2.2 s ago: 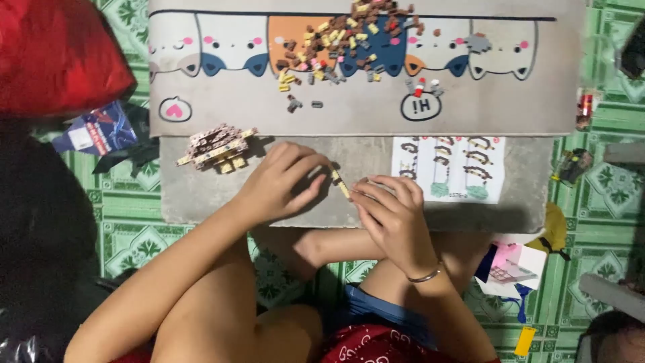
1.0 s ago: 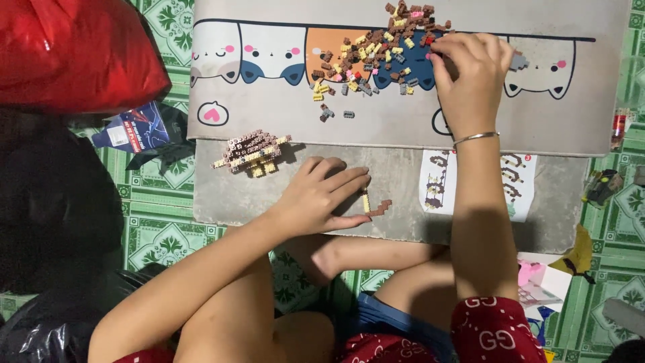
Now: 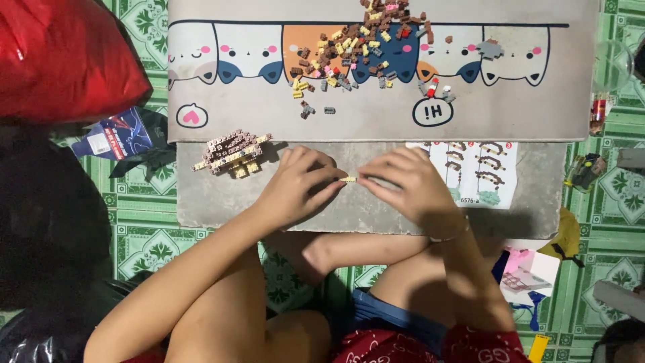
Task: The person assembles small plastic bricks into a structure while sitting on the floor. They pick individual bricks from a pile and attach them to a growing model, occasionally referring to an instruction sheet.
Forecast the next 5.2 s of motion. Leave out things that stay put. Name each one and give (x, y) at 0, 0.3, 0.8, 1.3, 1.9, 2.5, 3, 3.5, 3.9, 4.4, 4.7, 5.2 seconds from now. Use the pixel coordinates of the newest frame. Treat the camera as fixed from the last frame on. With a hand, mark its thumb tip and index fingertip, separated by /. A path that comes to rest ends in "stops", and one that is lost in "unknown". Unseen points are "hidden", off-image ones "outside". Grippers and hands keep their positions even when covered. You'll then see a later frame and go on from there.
small brown brick: (361, 177) (369, 178) (369, 178) (369, 178) (363, 181) (361, 181) (361, 181) (359, 183) (356, 184) (353, 180) (351, 177) (348, 173)
small brown brick: hidden hidden hidden hidden hidden hidden hidden hidden (286, 72) (346, 144) (371, 181) (365, 185)
left hand: (341, 187)/(341, 178) (342, 187)/(340, 178) (343, 187)/(341, 179) (343, 188)/(342, 178) (344, 188)/(343, 178) (343, 188)/(341, 180) (344, 188)/(342, 179) (342, 189)/(341, 179) (335, 189)/(339, 181) (339, 184)/(346, 165) (341, 186)/(347, 172) (338, 186)/(344, 170)
right hand: (364, 181)/(359, 173) (384, 192)/(390, 168) (407, 219)/(447, 176) (400, 222)/(444, 177) (364, 187)/(360, 175) (362, 186)/(359, 174) (361, 185)/(359, 175) (361, 155)/(358, 140) (301, 74)/(283, 67) (352, 149)/(345, 146) (382, 183)/(381, 175) (366, 188)/(364, 182)

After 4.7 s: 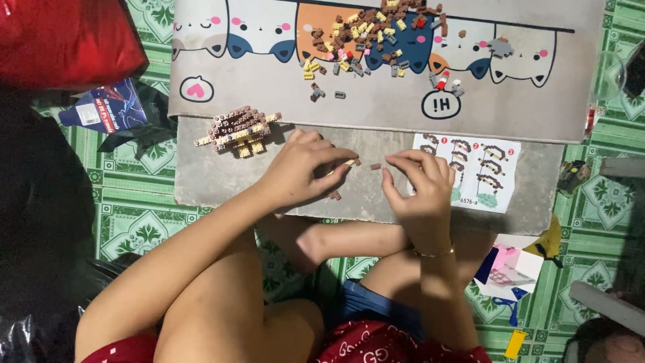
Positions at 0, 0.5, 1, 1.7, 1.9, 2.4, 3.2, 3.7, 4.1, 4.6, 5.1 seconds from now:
yellow and brown brick frame: (346, 168) (344, 167) (341, 167) (343, 168) (344, 167) (340, 176) (361, 186) (363, 178) stops
small brown brick: (357, 161) (353, 158) hidden hidden hidden hidden (339, 180) stops
small brown brick: (376, 166) (370, 170) (354, 160) (354, 158) (356, 158) (357, 162) (342, 170) stops
small brown brick: hidden hidden hidden hidden hidden hidden hidden hidden (364, 36) (370, 68) (353, 152)
left hand: (347, 169)/(353, 156) (343, 169)/(350, 154) (343, 169)/(349, 154) (344, 170)/(348, 156) (345, 170)/(350, 154) (327, 171)/(348, 153) (343, 188)/(337, 169) (336, 182)/(343, 165) (336, 183)/(343, 164) (335, 182)/(345, 162) (340, 184)/(340, 160)
right hand: (386, 169)/(387, 160) (370, 173)/(370, 166) (358, 164)/(358, 159) (359, 161)/(359, 163) (357, 167)/(359, 161) (411, 192)/(461, 161) (412, 79)/(412, 63) (370, 37)/(365, 24) (368, 29)/(365, 20) (375, 78)/(370, 64) (355, 168)/(357, 149)

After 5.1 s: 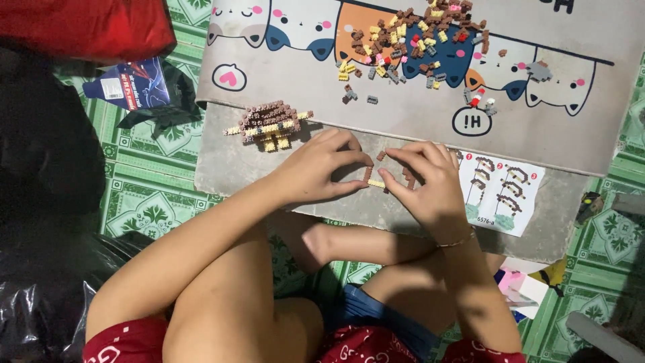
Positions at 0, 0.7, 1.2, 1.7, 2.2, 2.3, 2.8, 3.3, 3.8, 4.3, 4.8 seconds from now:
small brown brick: (381, 156) (378, 165) (375, 166) (373, 165) (375, 163) (376, 164) (373, 166) (373, 168) (372, 165) (373, 167) hidden
small brown brick: hidden hidden hidden hidden hidden hidden (375, 56) (383, 154) (383, 151) (379, 160) (379, 160)
right hand: (381, 172)/(386, 153) (378, 171)/(380, 161) (378, 172)/(379, 161) (376, 170)/(376, 167) (380, 78)/(388, 69) (366, 55)/(372, 48) (376, 58)/(382, 53) (383, 171)/(384, 149) (381, 159)/(389, 148) (381, 167)/(382, 156) (380, 167)/(383, 156)

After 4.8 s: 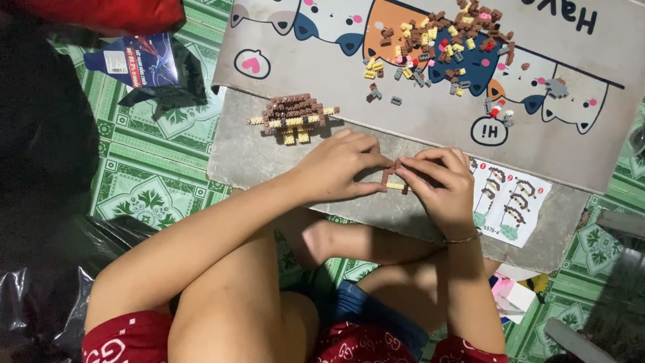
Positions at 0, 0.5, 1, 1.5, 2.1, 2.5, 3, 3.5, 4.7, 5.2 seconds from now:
yellow and brown brick frame: (397, 183) (396, 182) (396, 182) (390, 185) (381, 182) (389, 180) (387, 185) (384, 186) (378, 187) (378, 186)
small brown brick: (384, 182) (384, 180) (384, 181) (384, 182) (381, 180) (379, 178) (377, 181) (377, 184) (371, 184) (371, 184)
small brown brick: (386, 173) (385, 173) (385, 174) (384, 173) (382, 172) (381, 171) (379, 174) (379, 176) (373, 177) (373, 176)
small brown brick: (397, 163) (396, 164) (396, 165) (392, 168) (386, 167) (389, 164) (387, 168) (384, 170) hidden hidden
small brown brick: hidden hidden hidden hidden hidden hidden (432, 59) (469, 70) (390, 169) (389, 168)
left hand: (385, 191)/(386, 164) (385, 192)/(385, 166) (385, 192)/(386, 167) (382, 192)/(383, 169) (379, 189)/(382, 168) (377, 189)/(384, 163) (372, 190)/(384, 166) (371, 195)/(384, 169) stops
right hand: (397, 170)/(402, 160) (397, 170)/(401, 161) (397, 170)/(401, 161) (396, 171)/(398, 166) (395, 169)/(394, 171) (414, 156)/(412, 148) (433, 65)/(433, 52) (460, 75)/(462, 69) (391, 172)/(392, 167) (391, 172)/(392, 168)

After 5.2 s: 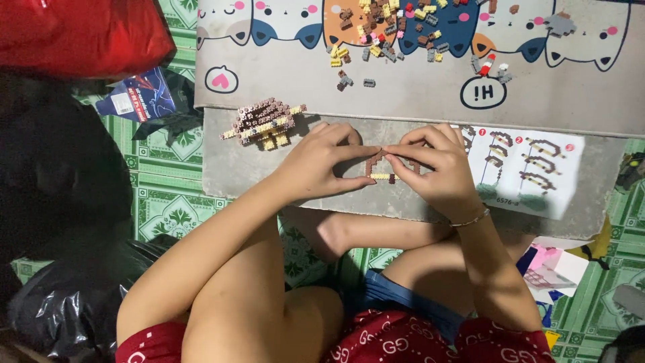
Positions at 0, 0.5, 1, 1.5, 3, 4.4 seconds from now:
white instruction sheet: (518, 170) (518, 170) (510, 173) (501, 166) stops
small brown brick: hidden hidden hidden hidden outside (386, 154)
left hand: (372, 184)/(375, 153) (371, 183)/(375, 152) (413, 159)/(424, 127) (456, 114)/(468, 112) (368, 192)/(369, 140) (371, 185)/(372, 154)
right hand: (389, 155)/(389, 151) (385, 157)/(383, 151) (477, 185)/(511, 160) (465, 186)/(497, 148) (450, 1)/outside (397, 157)/(396, 159)

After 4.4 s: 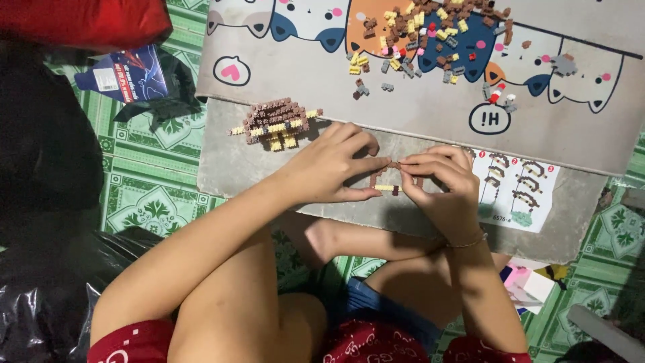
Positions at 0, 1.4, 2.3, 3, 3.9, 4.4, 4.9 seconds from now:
small brown brick: hidden hidden (431, 159) (420, 168) (405, 171) stops
right hand: (404, 168)/(405, 170) (448, 86)/(457, 76) (431, 166)/(433, 152) (422, 169)/(423, 163) (407, 178)/(411, 169) (405, 179)/(409, 171) (407, 178)/(407, 174)

